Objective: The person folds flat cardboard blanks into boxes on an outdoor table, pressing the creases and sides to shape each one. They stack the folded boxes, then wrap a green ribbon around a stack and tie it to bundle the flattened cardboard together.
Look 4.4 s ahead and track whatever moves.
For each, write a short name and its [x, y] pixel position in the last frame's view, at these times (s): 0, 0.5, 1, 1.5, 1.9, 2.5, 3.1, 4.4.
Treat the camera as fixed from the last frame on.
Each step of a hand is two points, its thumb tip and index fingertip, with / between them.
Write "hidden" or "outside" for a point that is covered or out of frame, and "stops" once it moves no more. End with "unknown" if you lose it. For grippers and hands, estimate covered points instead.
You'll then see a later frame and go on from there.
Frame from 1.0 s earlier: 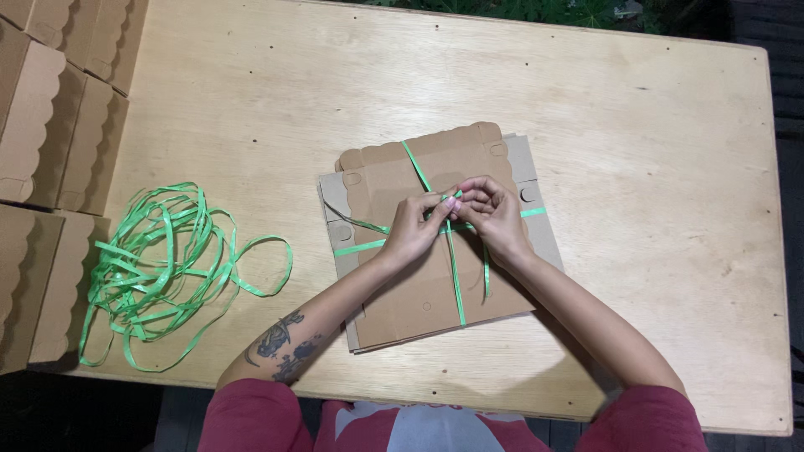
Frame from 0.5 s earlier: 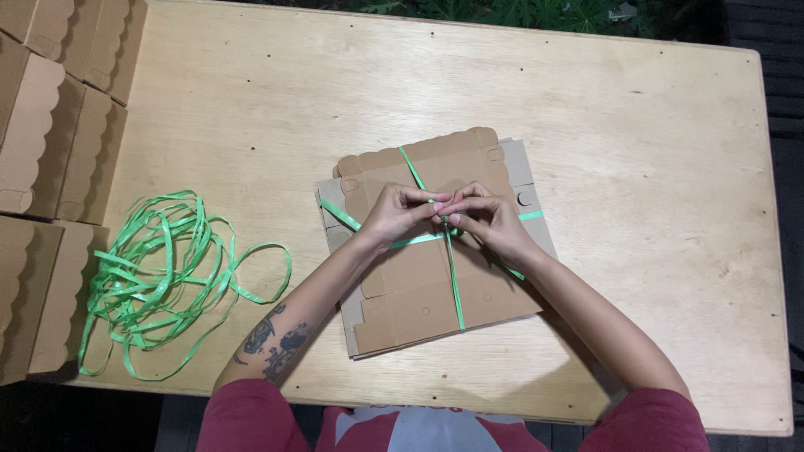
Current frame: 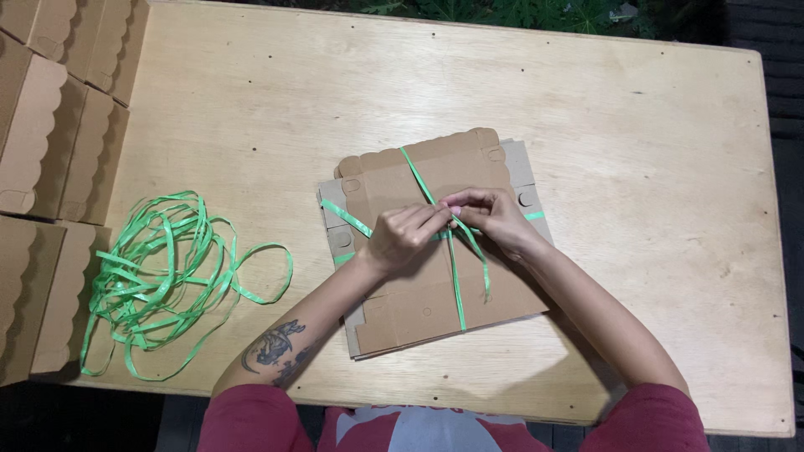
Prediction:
bundle of flat cardboard blanks tied with green ribbon: [440, 241] [440, 241] [437, 239] [438, 240] [441, 238] [451, 233] [337, 94] [264, 85]
left hand: [444, 220]/[447, 210] [441, 228]/[444, 219] [422, 246]/[412, 243] [397, 277]/[392, 220] [325, 269]/[311, 233] [351, 291]/[328, 243] [225, 194]/[278, 174] [195, 135]/[183, 133]
right hand: [456, 210]/[447, 205] [450, 217]/[441, 206] [486, 211]/[485, 206] [443, 234]/[441, 210] [432, 235]/[442, 224] [445, 236]/[443, 221] [348, 63]/[354, 65] [328, 100]/[357, 36]

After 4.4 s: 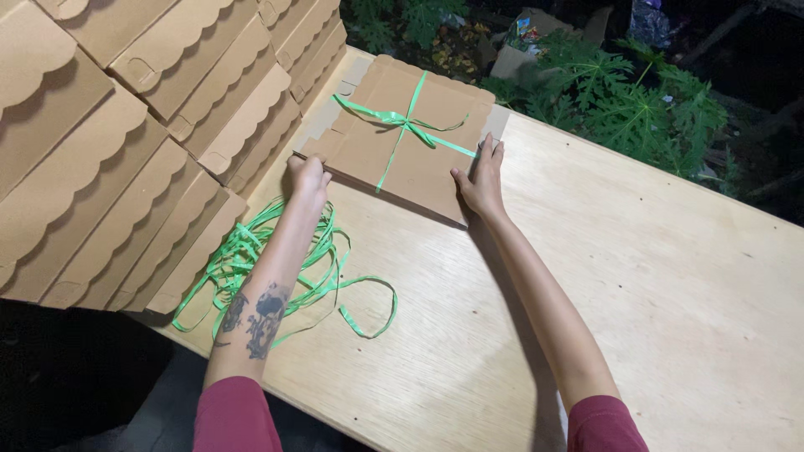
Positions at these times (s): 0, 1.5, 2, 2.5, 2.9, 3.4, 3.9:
bundle of flat cardboard blanks tied with green ribbon: [402, 136] [416, 143] stops
folded brown cardboard box: hidden outside outside [151, 102] [542, 189] [554, 272] [575, 280]
left hand: [325, 153]/[314, 149] [75, 195]/outside [13, 199]/outside [258, 266]/[158, 251] [496, 302]/[479, 252] [522, 420]/[528, 340] [499, 253]/[497, 206]
right hand: [446, 164]/[492, 123] [102, 93]/outside [92, 90]/outside [350, 139]/[388, 68] [578, 250]/[636, 223] [608, 308]/[642, 281] [672, 334]/[675, 305]

